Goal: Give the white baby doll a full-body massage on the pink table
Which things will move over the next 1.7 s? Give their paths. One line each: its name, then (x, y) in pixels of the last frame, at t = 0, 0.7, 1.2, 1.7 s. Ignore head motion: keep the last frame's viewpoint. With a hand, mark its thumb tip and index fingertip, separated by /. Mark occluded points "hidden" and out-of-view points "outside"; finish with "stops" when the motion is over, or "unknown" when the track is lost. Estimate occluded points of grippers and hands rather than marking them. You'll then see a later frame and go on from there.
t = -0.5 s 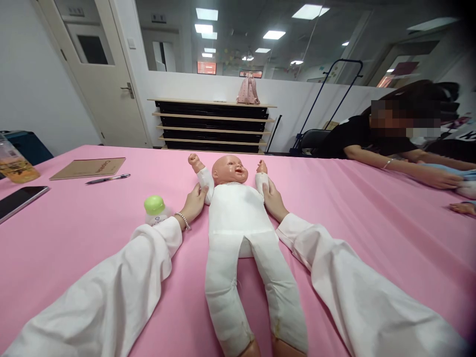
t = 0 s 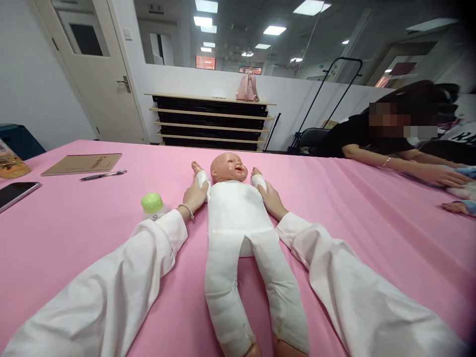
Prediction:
left hand: (207, 182)/(197, 172) (215, 209)/(216, 191) (205, 182)/(202, 177) (211, 172)/(209, 173)
right hand: (258, 184)/(257, 180) (267, 205)/(258, 196) (268, 185)/(268, 176) (257, 180)/(256, 192)

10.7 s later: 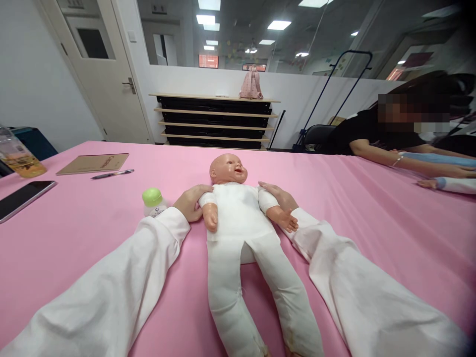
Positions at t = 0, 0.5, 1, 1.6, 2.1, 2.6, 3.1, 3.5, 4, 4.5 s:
left hand: (207, 210)/(215, 192) (203, 181)/(195, 169) (201, 183)/(197, 167) (200, 184)/(192, 170) (206, 192)/(188, 170) (203, 185)/(187, 164) (198, 185)/(189, 174) (197, 185)/(193, 173) (196, 185)/(187, 170) (201, 185)/(182, 167)

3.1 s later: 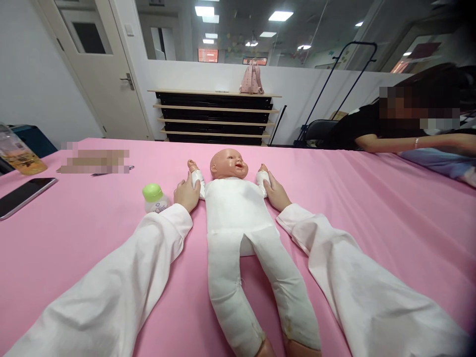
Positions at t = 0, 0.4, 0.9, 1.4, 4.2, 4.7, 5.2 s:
left hand: (198, 180)/(189, 170) (197, 180)/(193, 169) (196, 181)/(187, 166) (201, 180)/(182, 163) (209, 217)/(209, 207) (205, 221)/(205, 213) (207, 178)/(195, 164)
right hand: (262, 178)/(264, 166) (263, 179)/(263, 167) (264, 179)/(271, 165) (263, 188)/(277, 164) unknown

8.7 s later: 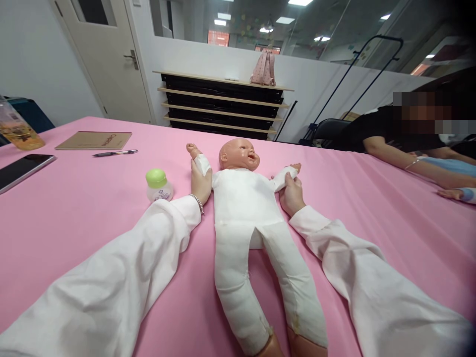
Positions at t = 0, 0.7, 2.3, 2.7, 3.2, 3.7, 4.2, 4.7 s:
left hand: (211, 167)/(196, 150) (219, 177)/(232, 161) (202, 164)/(184, 156) (220, 173)/(230, 156) (222, 176)/(234, 159) (203, 165)/(185, 155) (221, 178)/(234, 161) (220, 176)/(225, 155)
right hand: (286, 172)/(289, 171) (263, 183)/(253, 172) (295, 170)/(297, 169) (262, 187)/(254, 172) (263, 185)/(258, 170) (298, 170)/(297, 171) (263, 187)/(258, 171) (266, 181)/(266, 166)

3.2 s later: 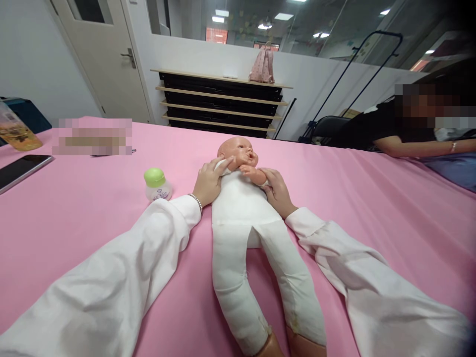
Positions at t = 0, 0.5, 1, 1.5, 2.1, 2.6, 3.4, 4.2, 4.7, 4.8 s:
left hand: (221, 175)/(233, 158) (202, 165)/(184, 154) (220, 177)/(232, 160) (218, 175)/(223, 153) (206, 165)/(189, 155) (217, 178)/(230, 160) (214, 171)/(208, 154) (220, 176)/(232, 157) (218, 177)/(230, 160) (217, 177)/(226, 158)
right hand: (261, 183)/(256, 169) (297, 169)/(295, 169) (261, 185)/(256, 170) (265, 179)/(264, 165) (287, 172)/(292, 165) (263, 184)/(259, 169) (294, 168)/(290, 172) (263, 185)/(258, 171) (264, 182)/(259, 168) (265, 180)/(263, 166)

